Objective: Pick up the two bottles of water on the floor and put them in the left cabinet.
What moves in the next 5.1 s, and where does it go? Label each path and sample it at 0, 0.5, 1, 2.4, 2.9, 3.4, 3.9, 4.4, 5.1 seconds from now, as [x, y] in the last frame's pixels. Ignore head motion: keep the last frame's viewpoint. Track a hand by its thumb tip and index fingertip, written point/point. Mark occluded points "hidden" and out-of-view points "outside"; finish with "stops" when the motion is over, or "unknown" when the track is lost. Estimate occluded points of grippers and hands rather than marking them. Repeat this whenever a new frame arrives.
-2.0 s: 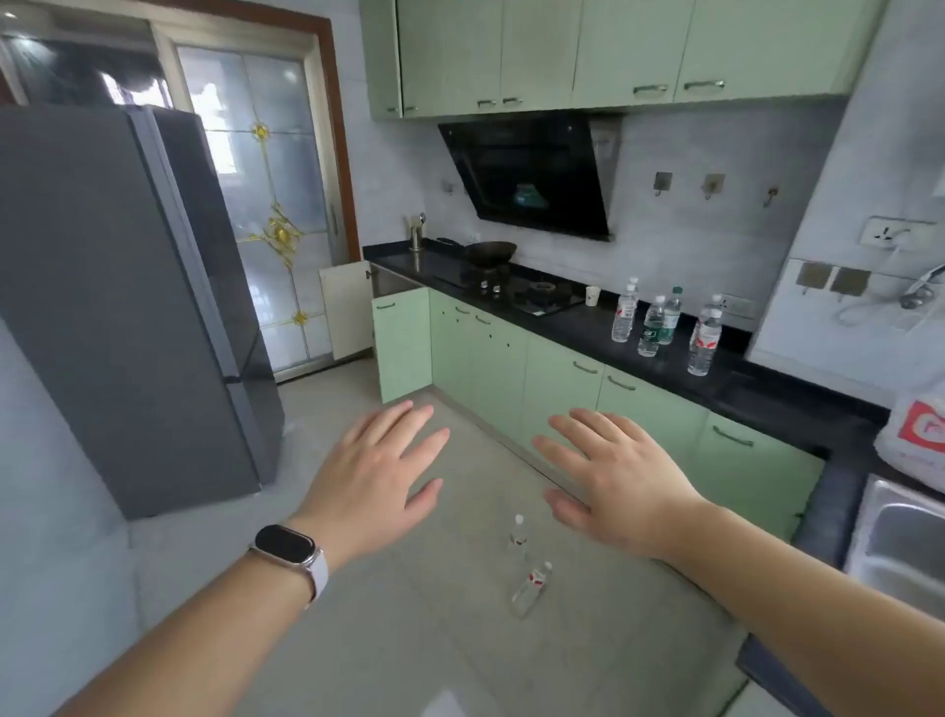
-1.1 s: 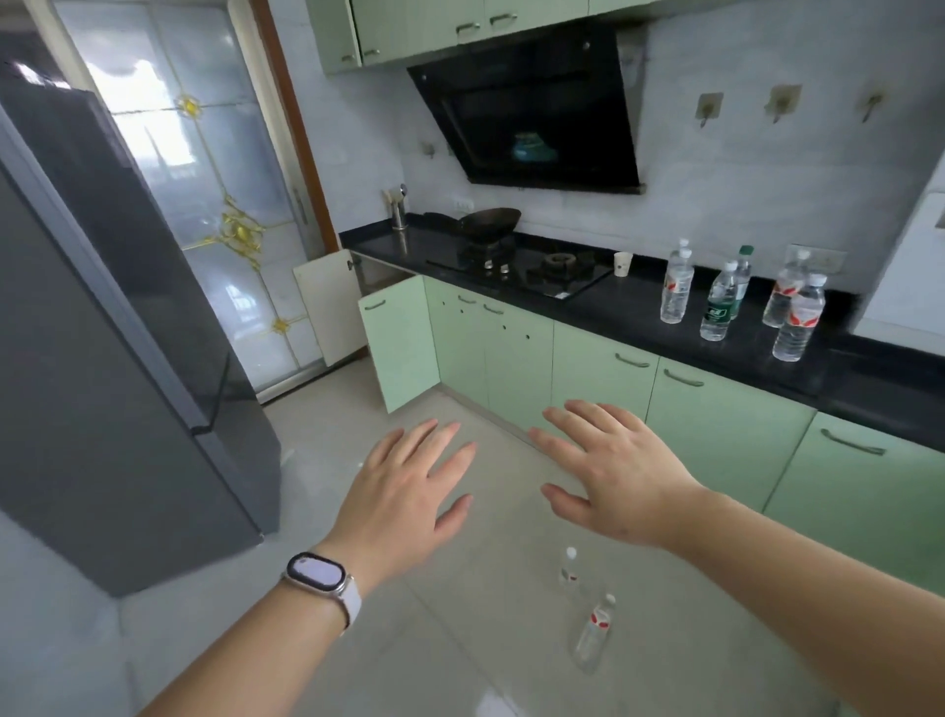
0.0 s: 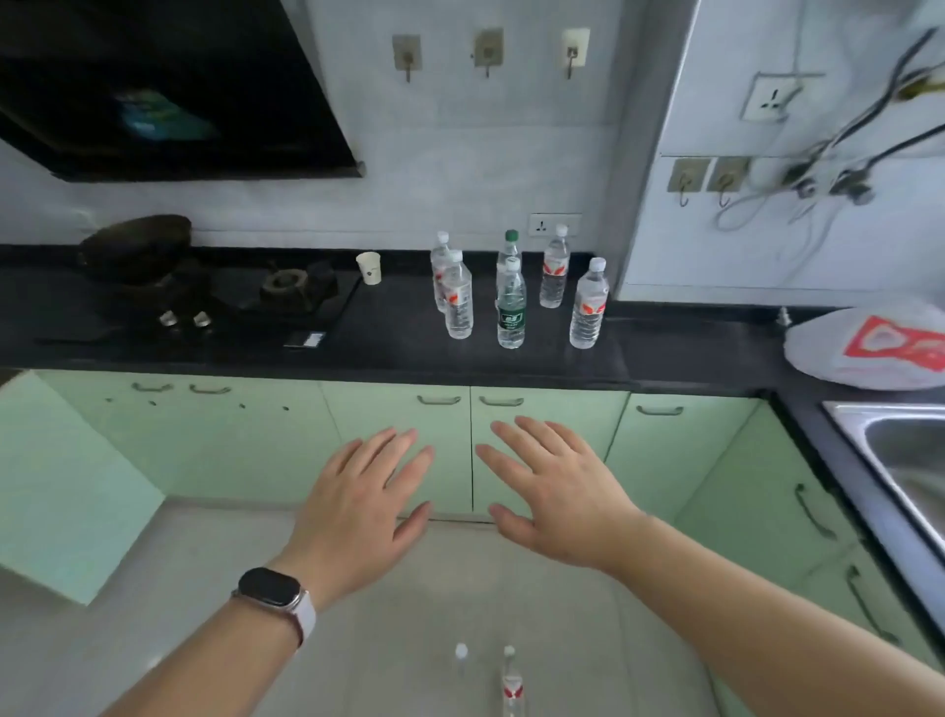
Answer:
clear water bottle with red label: [464, 674] [464, 674] hidden [465, 657] [460, 656] [430, 588] [326, 503] [262, 458] [196, 404]
clear water bottle with red label: [511, 686] [511, 686] [511, 686] [515, 698] [502, 673] [488, 593] [417, 510] [364, 426] [277, 336]
left hand: [424, 500]/[418, 456] [414, 486]/[422, 459] [455, 580]/[455, 563] [478, 662]/[458, 643] [472, 662]/[456, 643] [442, 599]/[427, 573] [343, 515]/[320, 488] [281, 463]/[258, 439] [217, 402]/[178, 391]
right hand: [497, 510]/[490, 454] [469, 514]/[484, 477] [496, 606]/[506, 574] [500, 695]/[518, 688] [487, 681]/[502, 665] [468, 605]/[490, 578] [387, 524]/[418, 488] [330, 440]/[363, 397] [261, 350]/[269, 310]

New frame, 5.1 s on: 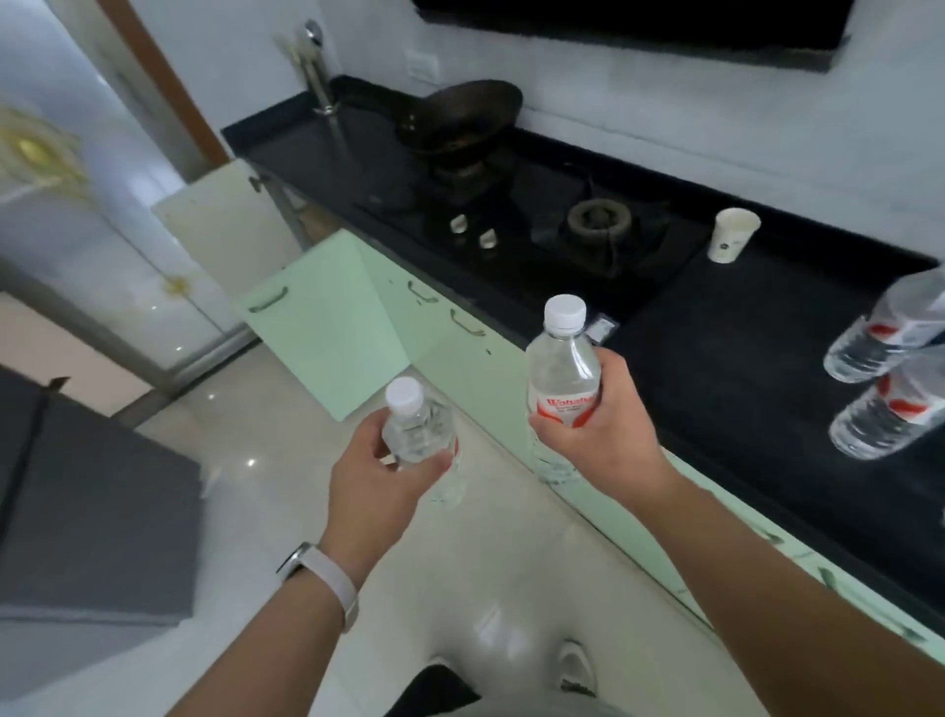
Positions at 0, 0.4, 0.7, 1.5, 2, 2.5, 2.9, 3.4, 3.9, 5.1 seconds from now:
clear water bottle with red label: [422, 439] [271, 400] [153, 362] [89, 283] [62, 220] [45, 192] [92, 173] [153, 152] [185, 153] [288, 238]
clear water bottle with red label: [563, 393] [378, 347] [242, 309] [164, 232] [138, 178] [115, 168] [119, 154] [194, 153] [214, 151] [296, 235]
left hand: [445, 458]/[409, 415] [313, 418]/[266, 387] [208, 378]/[161, 355] [129, 302]/[97, 287] [93, 240]/[63, 229] [80, 210]/[63, 198] [120, 193]/[115, 179] [171, 174]/[168, 161] [199, 174]/[201, 164] [300, 248]/[300, 236]
right hand: [530, 421]/[570, 356] [373, 380]/[394, 319] [259, 341]/[273, 289] [177, 263]/[191, 228] [142, 207]/[158, 179] [131, 195]/[146, 169] [138, 184]/[154, 156] [199, 178]/[222, 163] [218, 173]/[241, 162] [301, 248]/[312, 233]

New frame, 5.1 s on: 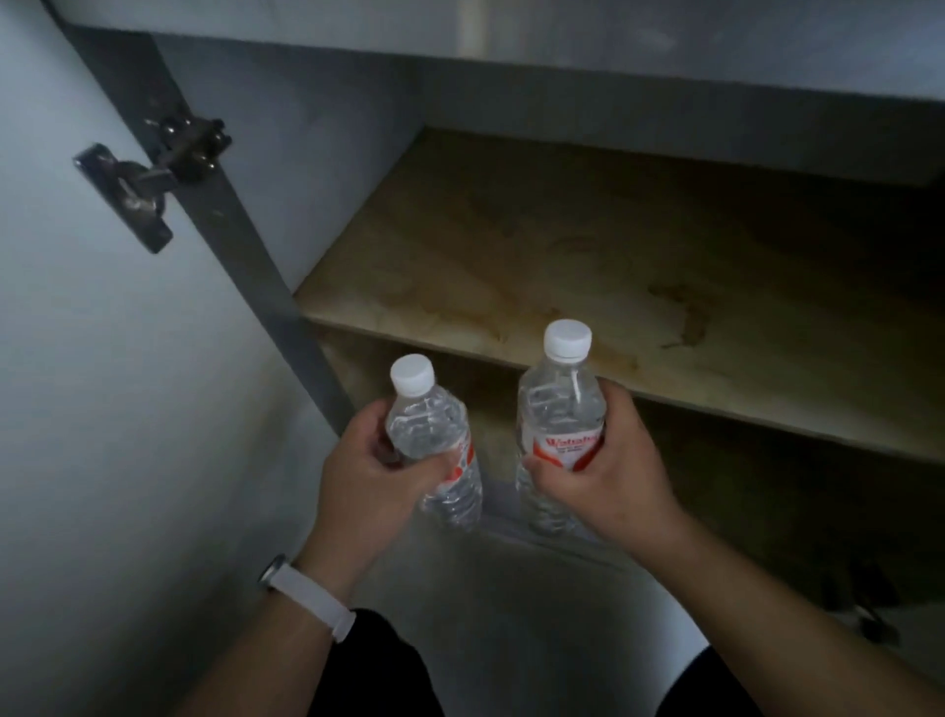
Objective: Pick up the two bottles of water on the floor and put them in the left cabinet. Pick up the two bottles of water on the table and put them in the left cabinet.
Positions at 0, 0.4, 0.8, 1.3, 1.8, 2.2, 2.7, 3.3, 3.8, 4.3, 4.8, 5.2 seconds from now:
clear water bottle with red label: [436, 446] [407, 315] [455, 216] [461, 204] [464, 182] [471, 149] [469, 157] [471, 162] hidden hidden hidden hidden
clear water bottle with red label: [561, 433] [558, 316] [616, 222] [622, 209] [608, 185] [569, 148] [577, 156] [574, 161] hidden hidden hidden hidden
left hand: [459, 458]/[423, 405] [425, 317]/[394, 268] [471, 214]/[451, 160] [483, 225]/[450, 174] [491, 252]/[456, 206] [498, 208]/[471, 164] [499, 216]/[471, 176] [471, 328]/[456, 270] [256, 439]/[303, 297] unknown
right hand: [518, 469]/[562, 384] [523, 363]/[573, 285] [571, 244]/[643, 157] [582, 242]/[629, 182] [559, 251]/[597, 194] [539, 195]/[556, 148] [545, 205]/[550, 176] [519, 303]/[529, 250] [545, 403]/[569, 345] unknown

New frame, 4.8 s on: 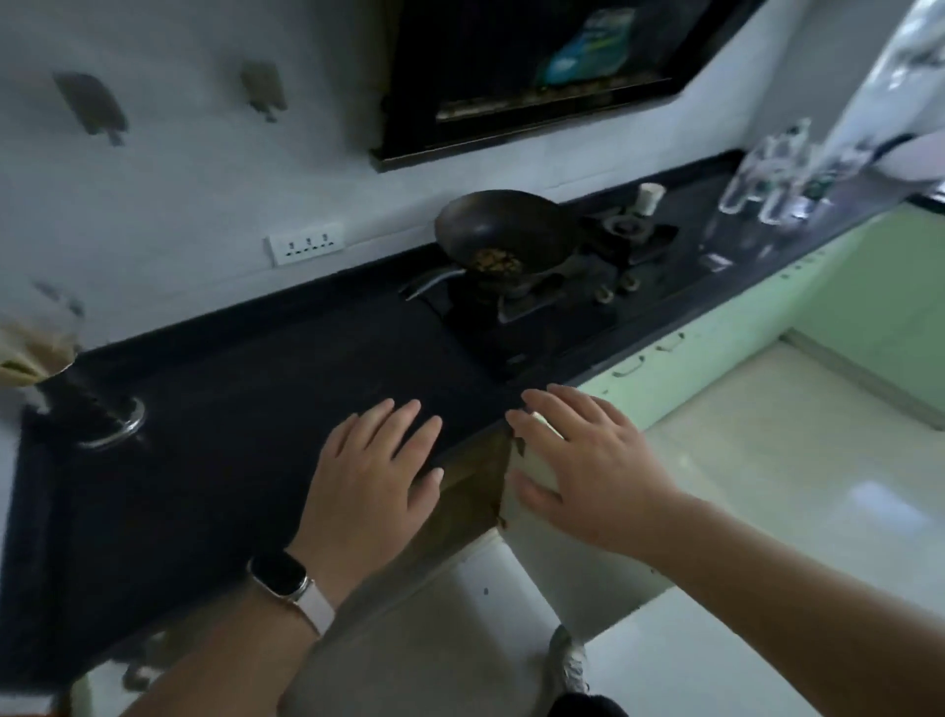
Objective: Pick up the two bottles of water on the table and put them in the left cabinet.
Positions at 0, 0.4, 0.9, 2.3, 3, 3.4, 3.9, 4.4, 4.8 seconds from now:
left hand: [434, 473]/[430, 424] [663, 438]/[660, 397] [906, 389]/[895, 357] outside outside outside [937, 162]/[926, 150] [868, 163]/[846, 161] [818, 180]/[797, 179]
right hand: [514, 475]/[515, 420] [754, 464]/[756, 415] outside outside outside outside outside [902, 159]/[886, 154] [853, 171]/[837, 162]

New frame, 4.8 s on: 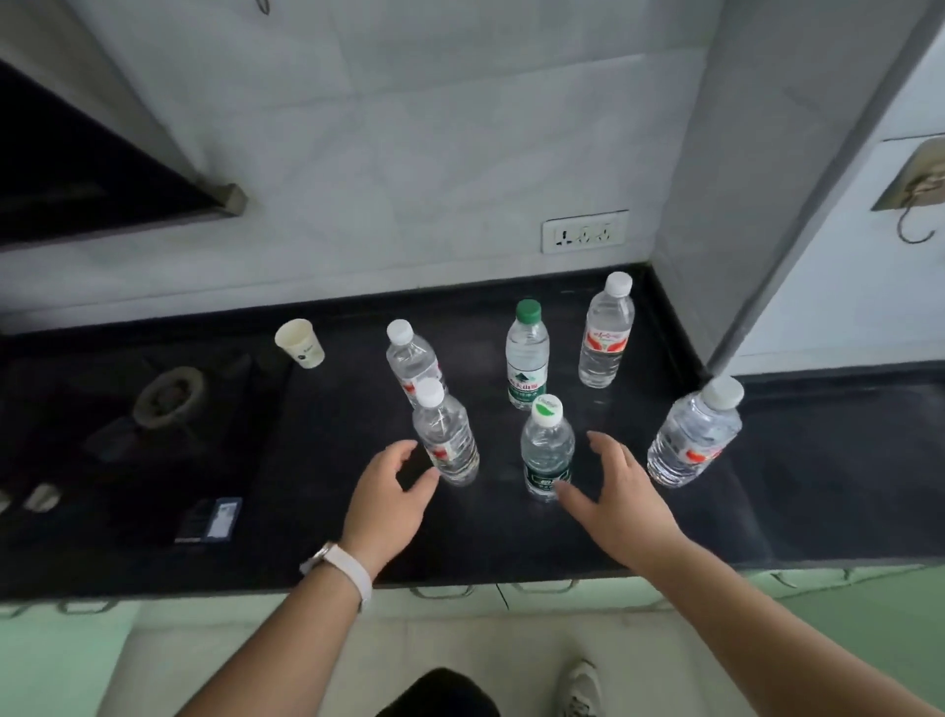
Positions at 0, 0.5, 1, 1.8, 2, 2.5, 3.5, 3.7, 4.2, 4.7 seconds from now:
clear water bottle with red label: [446, 435] [445, 429] [454, 416] [416, 439] [385, 481] [219, 688] hidden hidden hidden outside
water bottle with dark green label and white-green cap: [546, 449] [547, 448] [533, 424] [501, 409] [476, 424] [335, 545] outside outside outside outside
left hand: [434, 470]/[416, 443] [455, 457]/[443, 416] [462, 440]/[452, 400] [439, 453]/[409, 424] [416, 493]/[373, 465] [261, 680]/[197, 681] unknown
right hand: [555, 484]/[590, 431] [535, 484]/[552, 434] [507, 445]/[537, 421] [485, 435]/[499, 403] [462, 452]/[472, 417] [338, 588]/[335, 538] outside unknown

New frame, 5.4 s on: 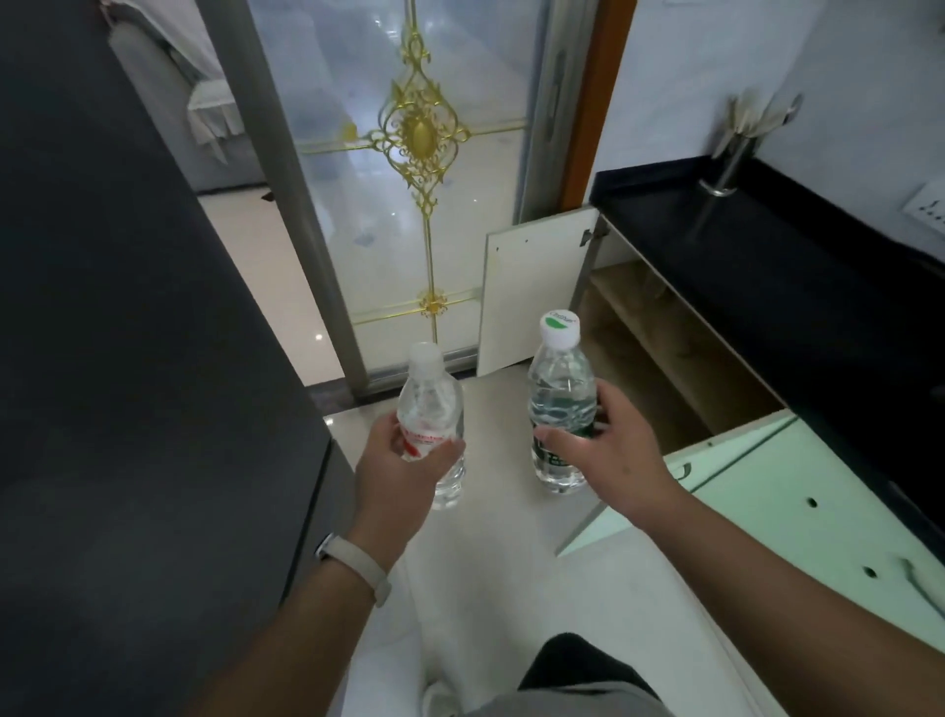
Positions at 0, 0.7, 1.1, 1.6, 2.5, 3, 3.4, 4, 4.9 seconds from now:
clear water bottle with red label: [433, 427] [504, 257] [575, 218] [602, 205] [592, 247] [592, 310] [591, 329] [622, 289] [666, 283]
water bottle with dark green label and white-green cap: [561, 404] [586, 249] [643, 233] [670, 238] [634, 273] [623, 341] [618, 351] [655, 313] [700, 310]
left hand: [465, 441]/[428, 409] [520, 272]/[505, 248] [589, 228]/[574, 215] [611, 214]/[603, 202] [594, 257]/[592, 247] [594, 323]/[596, 310] [595, 338]/[594, 327] [624, 297]/[625, 287] [672, 291]/[672, 278]
right hand: [535, 433]/[561, 397] [568, 265]/[586, 245] [625, 246]/[646, 228] [647, 237]/[673, 241] [617, 272]/[641, 274] [607, 340]/[625, 342] [605, 354]/[620, 351] [644, 314]/[658, 312] [693, 303]/[705, 303]

